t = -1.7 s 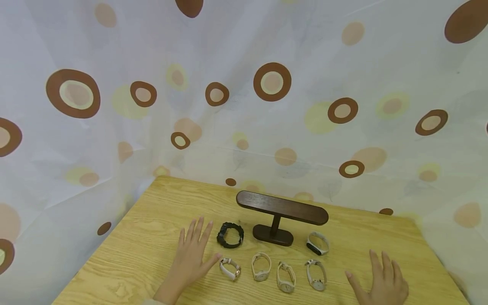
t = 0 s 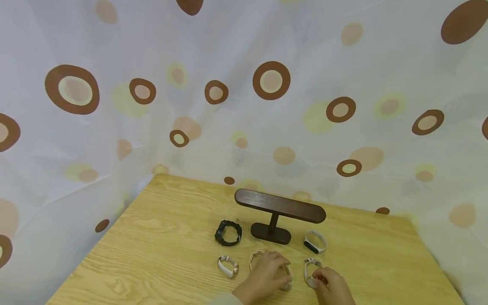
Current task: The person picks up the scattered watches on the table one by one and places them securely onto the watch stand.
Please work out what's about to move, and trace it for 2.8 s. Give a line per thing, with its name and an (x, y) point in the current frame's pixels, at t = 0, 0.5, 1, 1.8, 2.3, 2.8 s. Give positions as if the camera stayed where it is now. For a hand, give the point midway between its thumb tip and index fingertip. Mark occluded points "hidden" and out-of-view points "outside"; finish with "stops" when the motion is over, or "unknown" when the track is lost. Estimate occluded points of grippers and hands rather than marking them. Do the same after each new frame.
white-strap watch with round silver case: (312, 273) (305, 267) (303, 257) (318, 247) (333, 234) (332, 222)
left hand: (295, 266) (302, 265) (303, 251) (282, 225) (260, 203) (254, 196)
right hand: (315, 273) (313, 260) (312, 249) (327, 240) (342, 228) (342, 218)

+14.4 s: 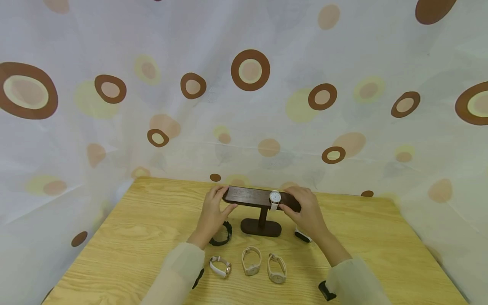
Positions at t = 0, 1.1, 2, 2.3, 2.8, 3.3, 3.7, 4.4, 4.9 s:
cream-strap watch with round gold case: (277, 269) (277, 269) (275, 269) (275, 270) (274, 262) (272, 252) (270, 246) (270, 248) (268, 257)
left hand: (239, 194) (264, 240) (277, 263) (278, 259) (277, 253) (274, 242) (271, 238) (268, 233) (273, 244)
right hand: (285, 197) (280, 255) (279, 270) (278, 264) (281, 251) (281, 243) (278, 238) (277, 238) (274, 243)

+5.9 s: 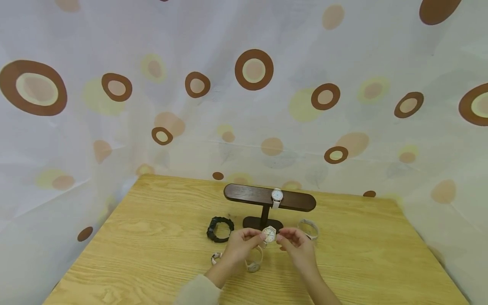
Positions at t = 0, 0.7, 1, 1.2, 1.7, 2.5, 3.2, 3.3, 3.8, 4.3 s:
cream-strap watch with round gold case: (269, 235) (264, 236) (252, 225) (245, 218) (230, 206) (218, 200) (222, 190) (223, 188) stops
left hand: (270, 233) (266, 232) (255, 223) (248, 216) (234, 205) (222, 197) (225, 187) (226, 185) stops
right hand: (282, 230) (278, 230) (286, 221) (295, 213) (303, 202) stops

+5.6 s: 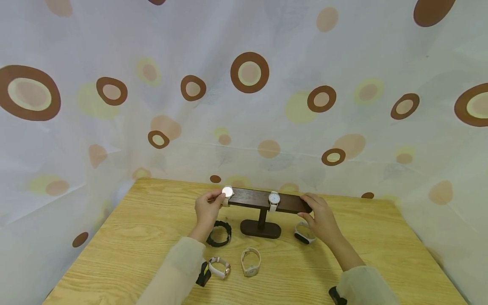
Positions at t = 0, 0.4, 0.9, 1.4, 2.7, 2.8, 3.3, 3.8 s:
left hand: (231, 191) (234, 191) (238, 193) (237, 197) (241, 197) stops

